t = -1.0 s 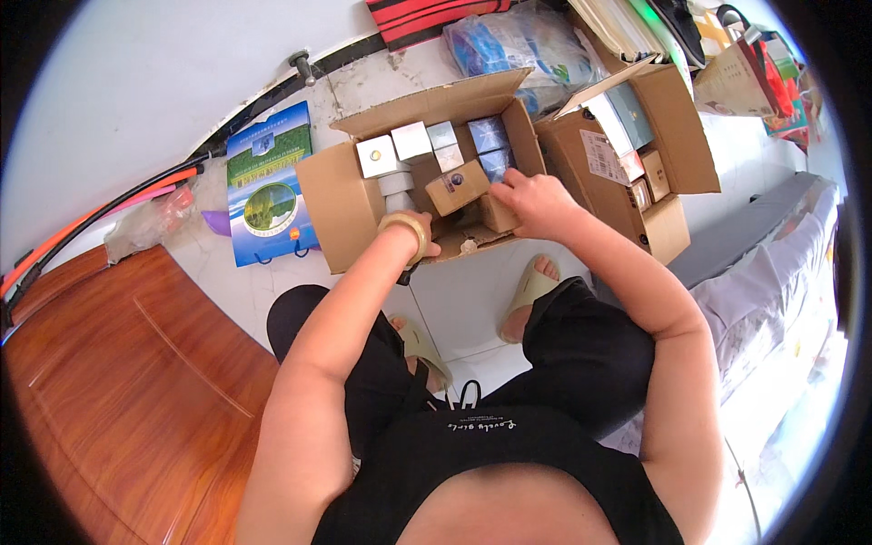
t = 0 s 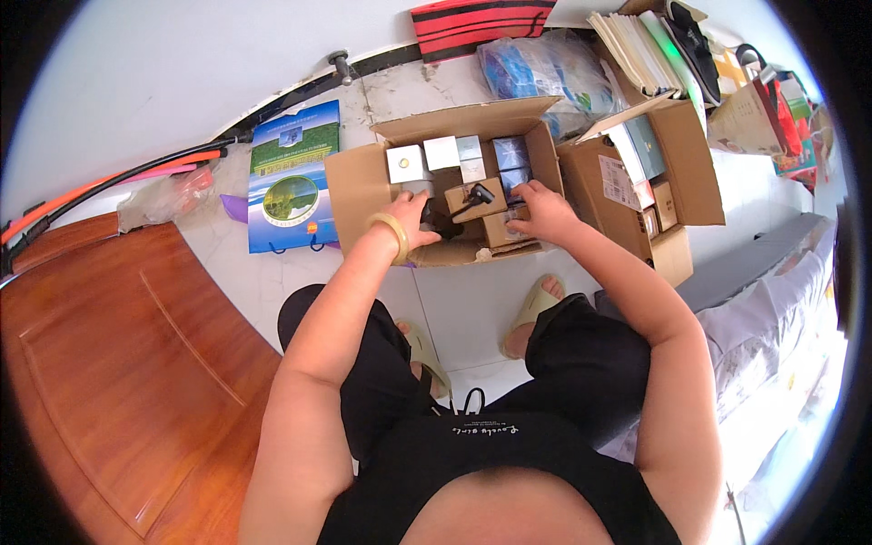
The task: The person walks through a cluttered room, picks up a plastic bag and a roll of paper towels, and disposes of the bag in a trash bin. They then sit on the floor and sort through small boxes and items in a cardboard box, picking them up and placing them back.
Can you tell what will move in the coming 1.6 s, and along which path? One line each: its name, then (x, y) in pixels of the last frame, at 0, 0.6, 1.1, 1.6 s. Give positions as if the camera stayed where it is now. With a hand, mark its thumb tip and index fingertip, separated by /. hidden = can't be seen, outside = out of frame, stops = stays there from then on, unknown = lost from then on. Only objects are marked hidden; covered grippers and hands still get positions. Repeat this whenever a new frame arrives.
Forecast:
small brown box with round logo: (476, 200) (471, 201) (458, 206) (470, 202)
black stand with clamp arm: (447, 217) (444, 193) (433, 191) (433, 196)
left hand: (436, 239)/(425, 194) (426, 216)/(421, 196) (426, 212)/(422, 190) (411, 206)/(393, 187)
right hand: (513, 227)/(516, 194) (493, 218)/(484, 182) (468, 226)/(484, 187) (520, 244)/(525, 199)

